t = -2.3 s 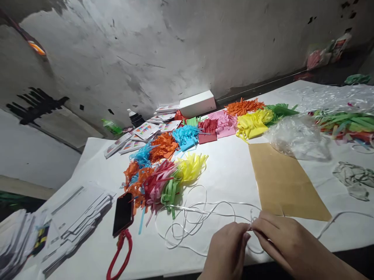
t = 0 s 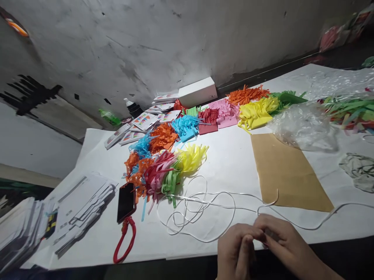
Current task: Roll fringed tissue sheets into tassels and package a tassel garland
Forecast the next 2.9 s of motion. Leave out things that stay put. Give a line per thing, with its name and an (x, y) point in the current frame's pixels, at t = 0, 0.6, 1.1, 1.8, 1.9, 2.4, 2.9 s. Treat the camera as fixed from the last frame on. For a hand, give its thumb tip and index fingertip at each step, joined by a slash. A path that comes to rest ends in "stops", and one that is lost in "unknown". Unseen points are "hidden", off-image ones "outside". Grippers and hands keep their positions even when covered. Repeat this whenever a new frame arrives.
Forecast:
white string: (216, 210) (218, 212) (219, 213) (221, 215) (221, 215) (222, 217) (230, 214)
left hand: (246, 237)/(259, 235) (256, 231)/(262, 243) (271, 246)/(266, 245) (263, 242)/(258, 246) (261, 240)/(254, 246) (297, 255)/(265, 197) (288, 223)/(288, 213)
right hand: (257, 232)/(254, 237) (270, 240)/(263, 242) (276, 240)/(273, 248) (294, 211)/(287, 224) (301, 201)/(294, 210) (327, 200)/(318, 209) (320, 185)/(309, 195)

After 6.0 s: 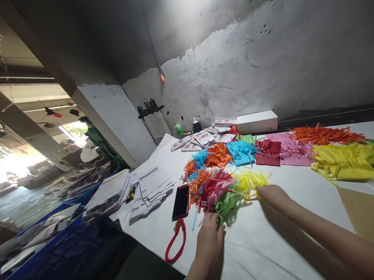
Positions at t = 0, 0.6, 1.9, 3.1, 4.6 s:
white string: hidden (350, 279) outside outside outside
thin metal needle: hidden hidden outside outside (334, 257)
green tissue tassel: (225, 205) (257, 274) outside outside outside
left hand: (220, 225)/(224, 219) (249, 262)/(253, 259) outside outside (349, 254)/(336, 263)

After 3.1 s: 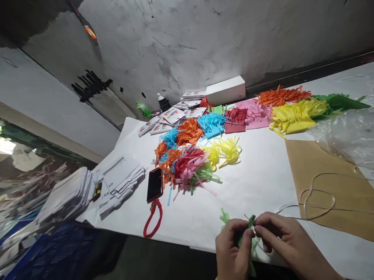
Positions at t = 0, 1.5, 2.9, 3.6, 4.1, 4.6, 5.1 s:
white string: (317, 199) (330, 191) (328, 195) (340, 195) (337, 199) (335, 198) (332, 200)
thin metal needle: (250, 221) (271, 196) (278, 204) (278, 211) (278, 217) (282, 220) hidden
green tissue tassel: (244, 241) (263, 228) (298, 260) stops
yellow tissue tassel: (229, 150) (229, 150) (229, 150) (263, 223) (267, 237) (270, 241) (271, 230)
left hand: (251, 228)/(252, 229) (278, 193)/(271, 201) (241, 177)/(243, 176) (272, 202)/(272, 206) (265, 213)/(266, 220) (272, 216)/(272, 222) (280, 228)/(280, 233)
right hand: (252, 226)/(253, 235) (274, 203)/(267, 211) (284, 211)/(280, 223) (277, 219)/(284, 238) (287, 227)/(279, 236) (290, 230)/(284, 241) (285, 230)/(284, 241)

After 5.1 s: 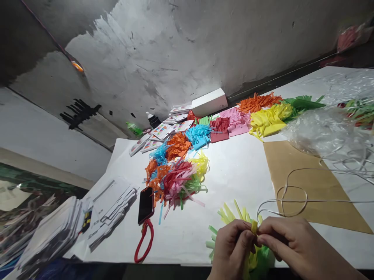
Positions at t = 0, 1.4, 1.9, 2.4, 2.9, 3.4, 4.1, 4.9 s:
white string: (292, 196) (268, 132) (266, 140) (263, 151) (258, 166) (265, 157) (267, 160) (264, 172)
thin metal needle: hidden hidden hidden hidden hidden (219, 191) (225, 200) hidden
green tissue tassel: (263, 260) (260, 179) (255, 162) stops
yellow tissue tassel: (248, 233) (247, 163) (262, 147) stops
pink tissue tassel: (179, 180) (179, 180) (177, 183) (177, 189) (203, 210) (209, 209) (204, 204) (190, 196)
left hand: (250, 230)/(255, 235) (263, 140)/(260, 138) (170, 194)/(174, 190) (172, 212)/(180, 205) (202, 201)/(208, 205) (220, 203)/(224, 208) (216, 201)/(218, 203) (232, 217)/(234, 214)

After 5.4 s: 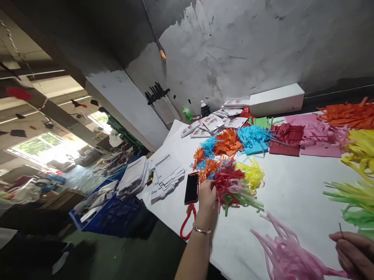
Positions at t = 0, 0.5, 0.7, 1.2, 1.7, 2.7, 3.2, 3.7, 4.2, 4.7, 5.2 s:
thin metal needle: hidden hidden hidden (306, 240) (306, 249) hidden hidden hidden hidden hidden (300, 243)
red tissue tassel: (225, 179) (260, 208) (294, 238) (315, 261) (315, 255) (269, 238) (336, 275) stops
blue tissue tassel: (221, 167) (221, 167) (221, 167) (221, 167) (221, 167) (221, 167) (214, 170) (260, 204) (291, 238) (289, 243) (289, 247)
orange tissue tassel: (210, 170) (210, 170) (210, 170) (210, 170) (210, 170) (210, 170) (210, 170) (224, 190) (247, 213) stops
left hand: (215, 185)/(216, 183) (258, 206)/(254, 209) (284, 229)/(277, 220) (295, 240)/(297, 238) (291, 245)/(295, 240) (292, 253)/(293, 250) (205, 164)/(204, 165) (253, 202)/(251, 202) (291, 245)/(297, 245) (291, 237)/(290, 237) (289, 235)/(284, 236)

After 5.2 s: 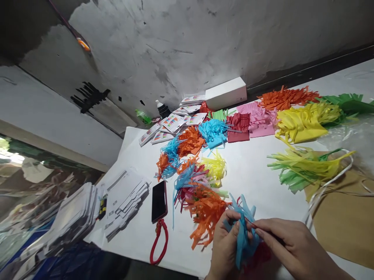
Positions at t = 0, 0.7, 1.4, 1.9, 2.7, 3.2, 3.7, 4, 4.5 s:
white string: (326, 187) (324, 187) (325, 188) (325, 188) (323, 189) (333, 189) (343, 190) (350, 191) (350, 191)
red tissue tassel: (261, 258) (261, 258) (261, 258) (261, 258) (261, 258) (284, 232) (297, 217) (304, 211) (304, 211)
blue tissue tassel: (244, 230) (246, 231) (246, 233) (247, 232) (243, 223) (259, 215) (275, 206) (287, 199) (287, 199)
orange tissue tassel: (206, 213) (206, 213) (206, 213) (206, 213) (206, 213) (202, 208) (244, 239) (255, 252) (257, 252)
left hand: (241, 221)/(240, 222) (241, 223)/(240, 224) (242, 225)/(241, 226) (241, 226)/(241, 226) (256, 240)/(262, 237) (217, 212)/(226, 203) (237, 227)/(241, 221) (247, 235)/(250, 231) (250, 237)/(256, 235)
right hand: (258, 232)/(248, 237) (258, 233)/(252, 242) (258, 235)/(252, 243) (258, 236)/(252, 245) (255, 227)/(252, 235) unknown

